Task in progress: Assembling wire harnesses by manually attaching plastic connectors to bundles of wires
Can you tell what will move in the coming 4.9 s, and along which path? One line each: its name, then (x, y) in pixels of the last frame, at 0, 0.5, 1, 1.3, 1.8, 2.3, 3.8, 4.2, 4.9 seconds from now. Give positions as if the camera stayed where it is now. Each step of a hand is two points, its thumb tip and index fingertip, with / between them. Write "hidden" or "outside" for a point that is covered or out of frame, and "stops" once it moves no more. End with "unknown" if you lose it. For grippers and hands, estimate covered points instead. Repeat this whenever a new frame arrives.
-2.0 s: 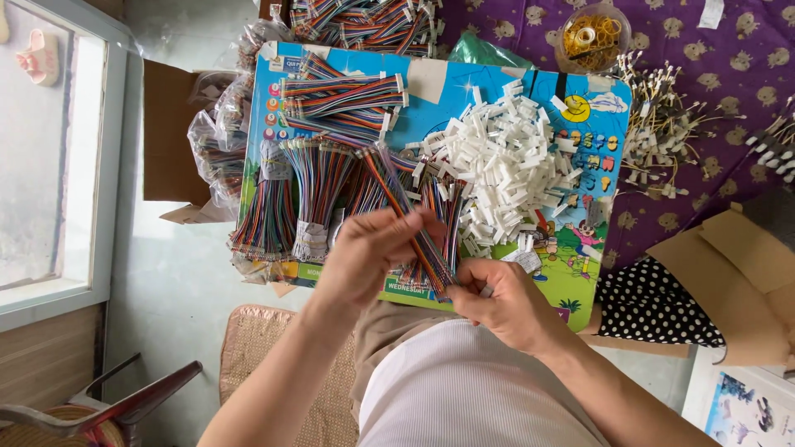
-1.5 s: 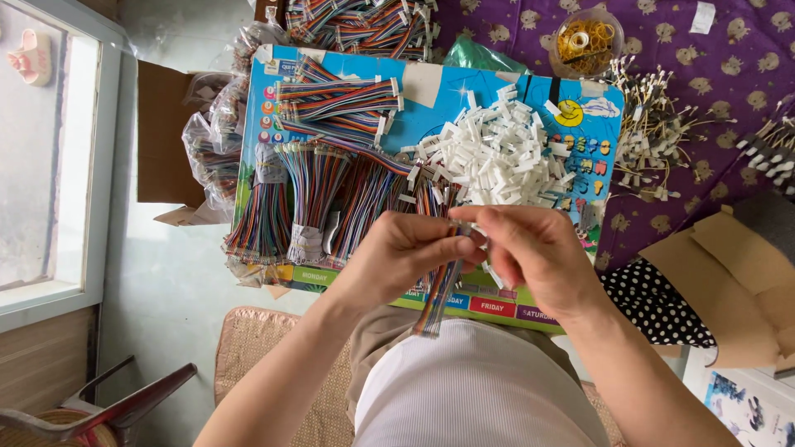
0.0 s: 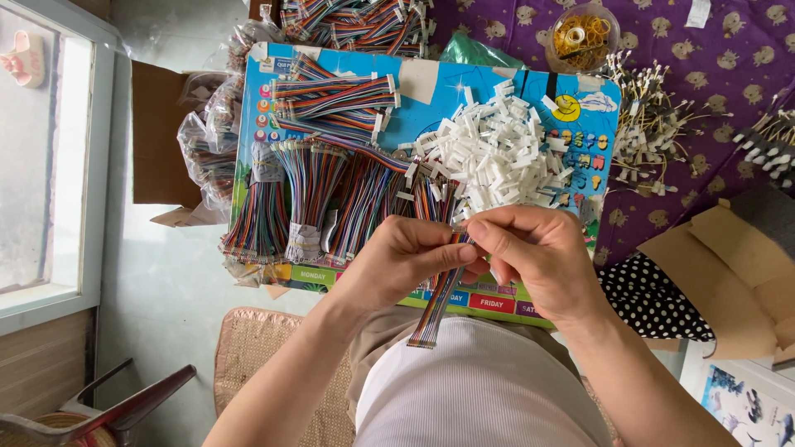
multicolored wire ribbon: (442, 291) (435, 293) (436, 294) (438, 298) (441, 300) (413, 297) (417, 277) (420, 291) (400, 291)
left hand: (479, 253)/(467, 277) (475, 259)/(464, 280) (476, 259)/(465, 280) (476, 258)/(466, 276) (484, 255)/(474, 274) (476, 240)/(475, 254) (456, 268)/(462, 274) (462, 282)/(468, 287) (458, 279)/(463, 283)
right hand: (476, 229)/(464, 229) (470, 235)/(461, 229) (471, 234)/(465, 236) (479, 225)/(462, 230) (468, 238)/(456, 227) (478, 221)/(471, 214) (482, 248)/(465, 246) (471, 274)/(451, 260) (487, 263)/(469, 249)

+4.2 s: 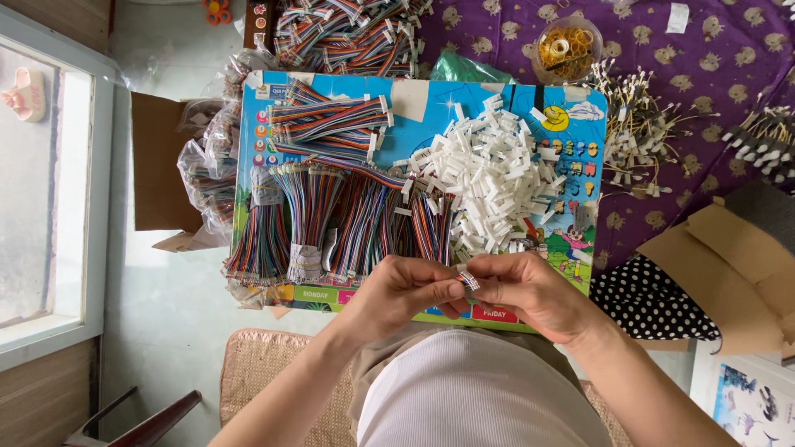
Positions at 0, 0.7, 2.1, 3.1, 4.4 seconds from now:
multicolored wire ribbon: (422, 302) (402, 303) (406, 290) (400, 288) (409, 284)
left hand: (463, 291)/(469, 296) (459, 289)/(464, 292) (454, 294)/(459, 295) (448, 279)/(446, 296) (449, 266)/(452, 276)
right hand: (471, 282)/(451, 269) (486, 271)/(469, 258) (477, 277)/(464, 267) (456, 278)/(449, 275) (472, 263)/(462, 258)

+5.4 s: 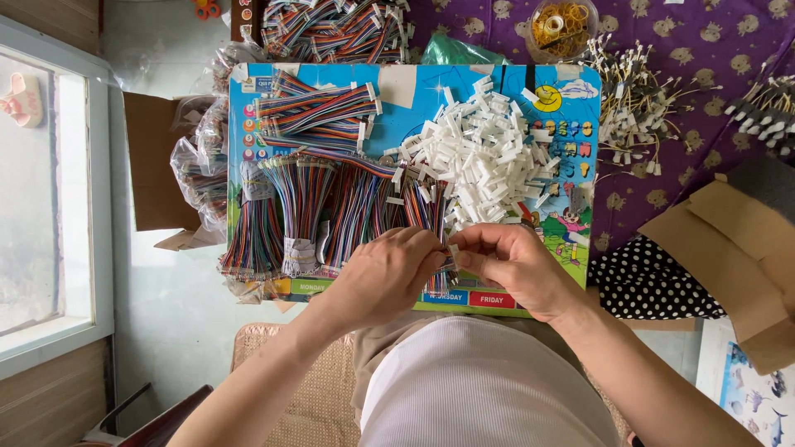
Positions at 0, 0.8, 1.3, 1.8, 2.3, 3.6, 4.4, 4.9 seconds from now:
multicolored wire ribbon: (395, 266) (393, 272) (393, 272) (400, 260) (398, 254) (339, 182) (341, 157) (310, 104)
multicolored wire ribbon: hidden hidden hidden hidden hidden hidden (448, 230) (436, 182)
small white plastic connector: (453, 253) (449, 258) (448, 260) (450, 248) (443, 242) (365, 197) (357, 150) (353, 126)
left hand: (438, 252)/(431, 263) (433, 262)/(429, 288) (435, 264)/(432, 291) (433, 253)/(431, 271) (431, 247)/(432, 268) (365, 273)/(360, 272) (350, 160)/(358, 158) (403, 191)/(410, 168)
right hand: (452, 256)/(444, 248) (452, 260)/(445, 255) (445, 263)/(439, 261) (453, 253)/(446, 242) (446, 249)/(439, 240) (411, 253)/(385, 274) (458, 268)/(437, 274) (439, 250)/(425, 256)

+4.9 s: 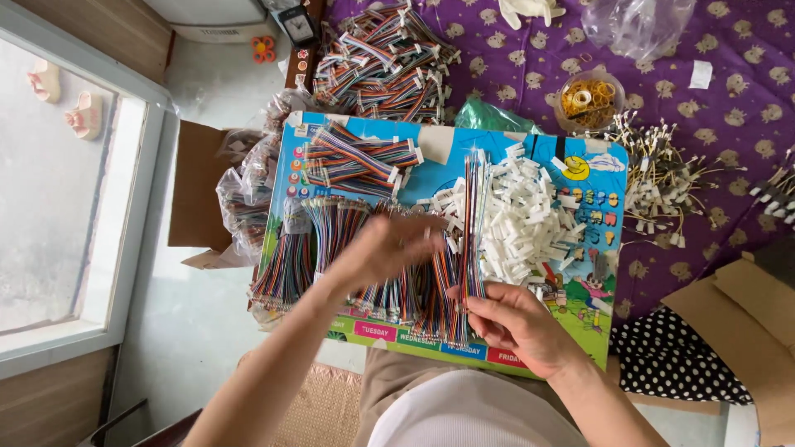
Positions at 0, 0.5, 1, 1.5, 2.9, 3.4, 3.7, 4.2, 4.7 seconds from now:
multicolored wire ribbon: (472, 238) (433, 259) (461, 295) (483, 338) (468, 339) (450, 330) (451, 342) (443, 334) (425, 332)
small white plastic connector: hidden hidden hidden hidden hidden (510, 290) (499, 297) (490, 300) (499, 307)
left hand: (442, 244)/(448, 222) (432, 233)/(447, 226) (467, 248)/(479, 261) (517, 296)/(499, 323) (510, 297)/(502, 314) (487, 299)/(494, 303) (494, 338)/(500, 337) (488, 325)/(492, 328) (483, 327)/(487, 327)
right hand: (470, 304)/(455, 308) (457, 328)/(491, 349) (467, 361)/(478, 382) (520, 268)/(490, 276) (496, 267)/(488, 268) (508, 298)/(494, 244) (496, 299)/(490, 285) (499, 306)/(483, 284) (512, 310)/(497, 300)

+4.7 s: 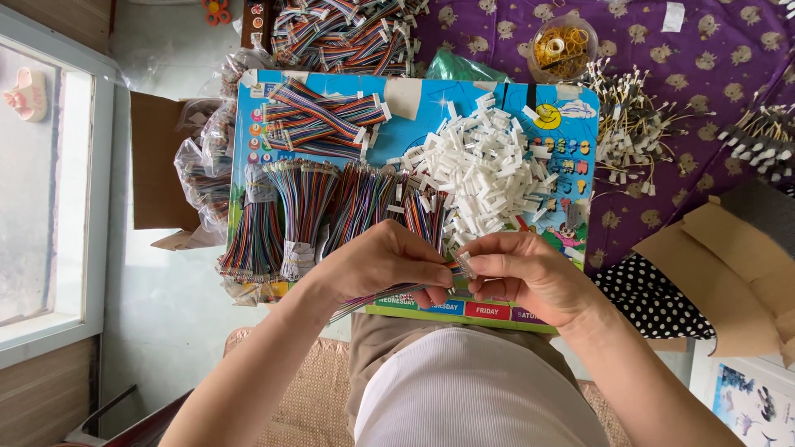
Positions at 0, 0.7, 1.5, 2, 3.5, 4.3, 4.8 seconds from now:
small white plastic connector: (466, 262) (464, 263) (461, 263) (462, 265) (456, 263) (453, 269) (450, 268)
left hand: (448, 281)/(453, 281) (448, 280)/(452, 281) (447, 282)/(449, 283) (450, 285)/(449, 286) (430, 250)/(435, 276) (442, 276)/(442, 300) (433, 272)/(435, 296)
right hand: (479, 264)/(464, 255) (478, 264)/(461, 254) (473, 264)/(458, 256) (467, 271)/(458, 262) (456, 266)/(452, 263) (450, 276)/(449, 270) (448, 273)/(445, 269)

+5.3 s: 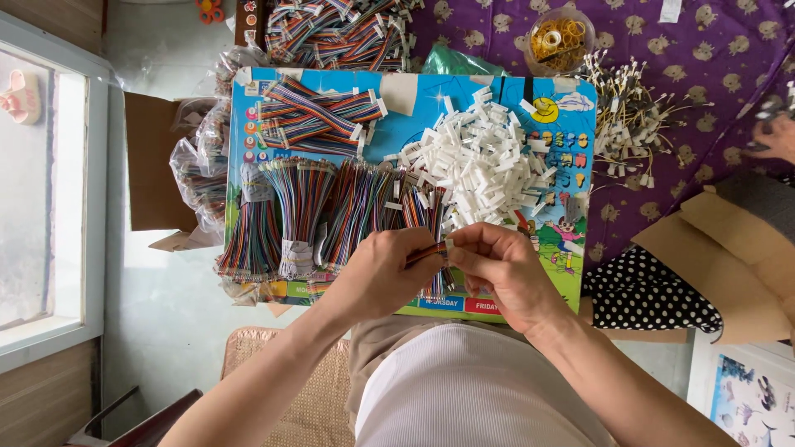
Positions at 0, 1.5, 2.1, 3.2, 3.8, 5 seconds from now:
multicolored wire ribbon: (397, 263) (383, 245) (302, 97) (306, 121) stops
multicolored wire ribbon: hidden hidden hidden hidden (428, 197) (401, 207)
small white plastic connector: (450, 248) (452, 238) hidden (354, 123) stops
handful of white plastic connectors: hidden hidden (493, 161) (506, 200) (483, 233) (488, 256)
left hand: (434, 258)/(428, 271) (439, 250)/(433, 258) (346, 112)/(346, 115) (440, 289)/(448, 283) (437, 241)/(444, 224) (388, 169)/(406, 167)
right hand: (452, 255)/(446, 246) (457, 249)/(450, 239) (458, 172)/(466, 159) (508, 178)/(501, 197) (449, 227)/(432, 240) (444, 273)/(436, 276)

